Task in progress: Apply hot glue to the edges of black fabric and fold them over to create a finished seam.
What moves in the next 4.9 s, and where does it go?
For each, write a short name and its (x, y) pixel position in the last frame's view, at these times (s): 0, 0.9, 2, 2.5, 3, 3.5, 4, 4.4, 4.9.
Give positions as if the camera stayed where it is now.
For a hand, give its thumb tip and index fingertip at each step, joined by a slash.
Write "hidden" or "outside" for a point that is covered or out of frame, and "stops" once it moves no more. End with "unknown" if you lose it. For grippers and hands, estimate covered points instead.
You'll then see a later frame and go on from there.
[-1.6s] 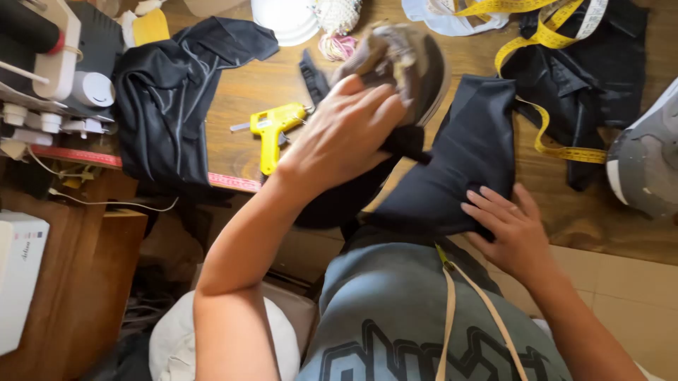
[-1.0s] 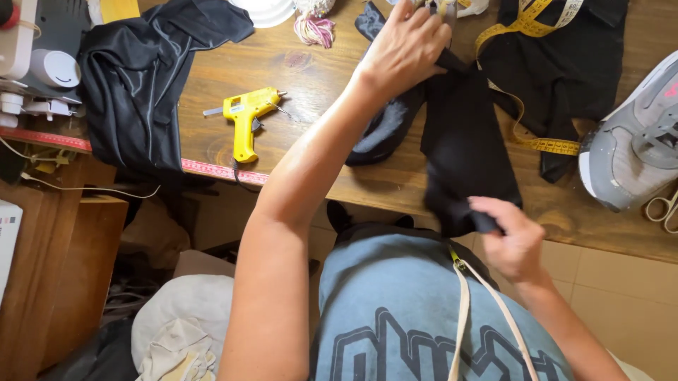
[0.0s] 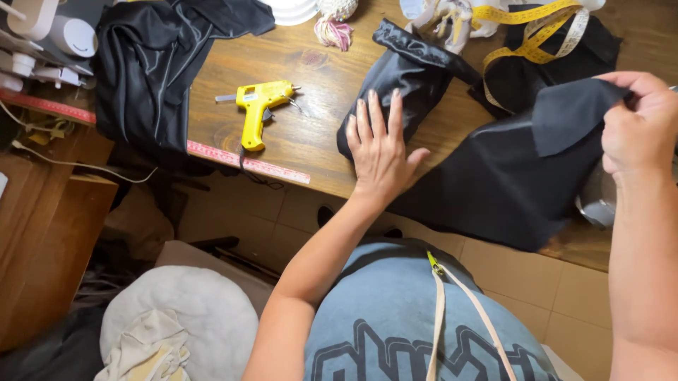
sneaker partly covered in black satin: (408, 85) (422, 120) (388, 93) (388, 93) (388, 93) (392, 84) (410, 88) (359, 47) (372, 39)
shaped black satin panel: (519, 169) (562, 193) (448, 159) (435, 130) (426, 138) (437, 133) (431, 136) (413, 116) (436, 129)
left hand: (426, 152)/(396, 95) (459, 111)/(441, 94) (382, 147)/(377, 139) (365, 133)/(350, 119) (363, 123)/(343, 120) (410, 146)/(356, 95) (413, 144)/(372, 84) (394, 113)/(353, 51) (407, 114)/(370, 45)
right hand: (608, 104)/(599, 79) (541, 156)/(505, 145) (478, 121)/(461, 112) (489, 126)/(459, 103) (474, 142)/(450, 137) (470, 116)/(473, 107) (433, 143)/(449, 138) (450, 127)/(457, 118) (498, 129)/(501, 135)

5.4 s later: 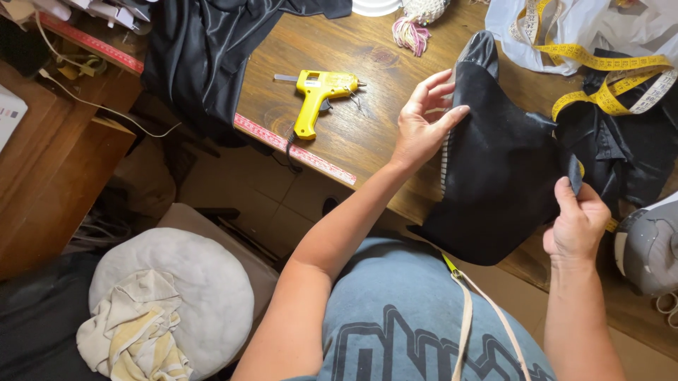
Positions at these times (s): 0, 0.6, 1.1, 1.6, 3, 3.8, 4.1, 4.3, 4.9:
sneaker partly covered in black satin: (466, 79) (468, 80) (467, 92) (455, 143) (514, 145) (531, 98) (533, 97) (530, 89) (514, 90)
shaped black satin panel: (498, 164) (505, 165) (503, 164) (515, 169) (561, 139) (647, 68) outside (659, 64) (624, 58)
left hand: (465, 108)/(450, 72) (475, 79)/(470, 62) (483, 109)/(488, 70) (475, 160)/(488, 67) (456, 142)/(504, 66) (479, 131)/(483, 41) (482, 132)/(482, 45) (480, 130)/(479, 39) (472, 129)/(469, 44)
right hand: (562, 179)/(561, 175) (579, 176)/(581, 176) (561, 177)/(562, 184) (573, 178)/(577, 173) (500, 193)/(629, 150) outside outside outside outside

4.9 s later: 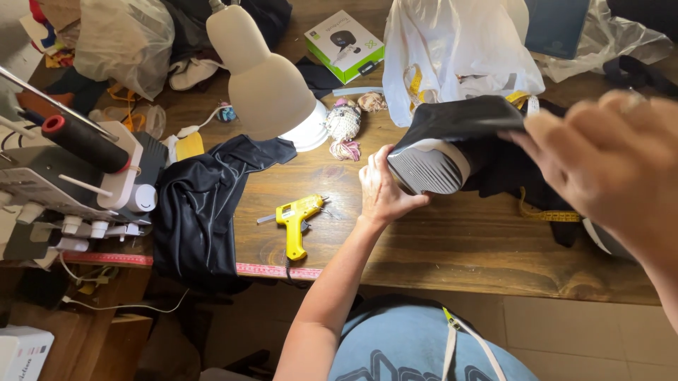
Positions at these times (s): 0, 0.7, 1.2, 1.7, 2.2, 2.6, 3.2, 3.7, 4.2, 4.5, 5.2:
sneaker partly covered in black satin: (434, 164) (429, 165) (408, 187) (431, 203) (429, 214) (421, 213) (419, 197) (420, 196) (436, 217) (437, 239) (441, 263)
shaped black satin panel: (482, 127) (470, 131) (431, 151) (458, 179) (458, 191) (446, 191) (433, 172) (427, 165) (450, 175) (447, 196) (450, 209)
left hand: (426, 198)/(390, 147) (450, 221)/(410, 187) (430, 224)/(397, 211) (440, 213)/(395, 220) (443, 204)/(397, 206) (426, 202)/(393, 213) (411, 189)/(406, 195) (405, 191)/(407, 193) (429, 243)/(423, 205) (421, 256)/(429, 230) (409, 276)/(421, 249)
right hand: (509, 134)/(540, 127) (454, 180)/(460, 187) (438, 205)/(431, 206) (456, 222)/(437, 207) (450, 243)/(434, 223) (445, 252)/(437, 255) (443, 248)/(430, 251) (424, 248)/(434, 246) (421, 258)/(429, 257) (443, 273)/(453, 263) (466, 272)/(455, 200)

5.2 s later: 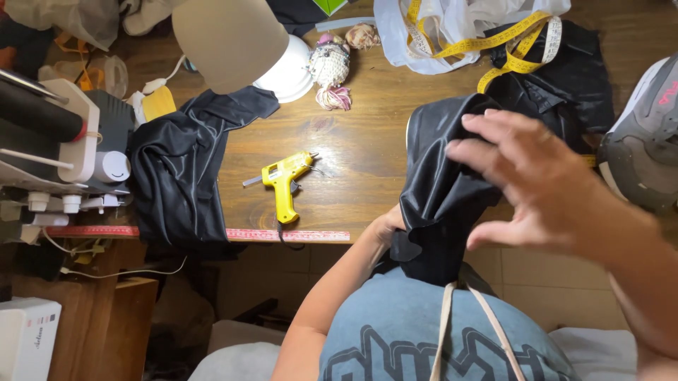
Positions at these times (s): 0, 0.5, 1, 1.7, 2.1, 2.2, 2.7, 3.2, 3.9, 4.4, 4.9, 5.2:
sneaker partly covered in black satin: (440, 217) (441, 210) (434, 204) (467, 205) (472, 207) (473, 207) (458, 207) (456, 207) (454, 203) (445, 179) (415, 145) (410, 144)
shaped black satin panel: (450, 159) (456, 145) (450, 139) (528, 130) (534, 130) (533, 136) (505, 136) (505, 137) (496, 125) (476, 132) (497, 95) (471, 91)
left hand: (405, 232)/(418, 203) (379, 234)/(392, 205) (384, 226)/(401, 198) (411, 215)/(439, 192) (420, 214)/(454, 194) (425, 215)/(460, 196) (434, 215)/(462, 195) (422, 211)/(452, 199) (425, 194)/(444, 199) (431, 205)/(445, 172) (417, 189)/(422, 157) (391, 173)/(361, 127)
right hand: (466, 233)/(456, 155) (487, 149)/(463, 144) (480, 144)/(475, 132) (653, 53)/(645, 38) (664, 29)/(641, 22) (677, 32)/(650, 23) (642, 52)/(628, 50) (635, 40)/(612, 50) (542, 37)/(534, 49) (535, 34)/(558, 25) (595, 27)/(619, 12) (551, 25)/(573, 8)

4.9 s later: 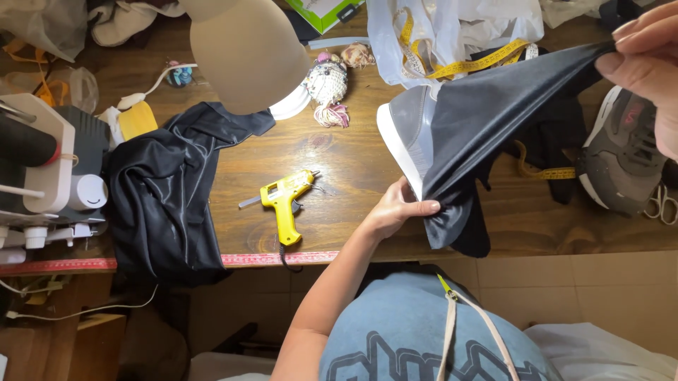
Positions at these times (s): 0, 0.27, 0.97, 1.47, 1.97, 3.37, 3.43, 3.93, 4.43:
sneaker partly covered in black satin: (429, 164) (422, 164) (407, 180) (411, 129) outside hidden hidden hidden hidden
shaped black satin panel: (498, 116) (482, 118) hidden hidden hidden (553, 189) (533, 211) stops
rectangular black fabric strip: hidden hidden hidden hidden hidden (448, 163) (443, 163) (430, 171) (449, 179)
left hand: (436, 207)/(433, 175) (407, 192)/(371, 146) (422, 185)/(354, 138) (404, 137)/(364, 107) outside (407, 190)/(398, 188) (404, 193)/(394, 187) (376, 171)/(365, 164) (427, 187)/(414, 155)
right hand: (604, 60)/(627, 48) (576, 58)/(599, 44) unknown

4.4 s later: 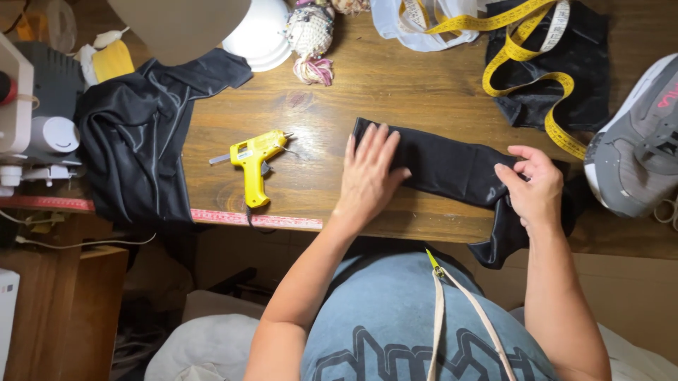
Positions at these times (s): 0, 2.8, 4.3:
rectangular black fabric strip: (434, 164) (590, 287) (404, 242)
large black satin cloth: (136, 143) (136, 143) (48, 194)
left hand: (408, 170)/(397, 134) (593, 24)/(634, 1) outside
right hand: (499, 167)/(510, 150) (640, 283)/(638, 268) (359, 192)/(353, 121)

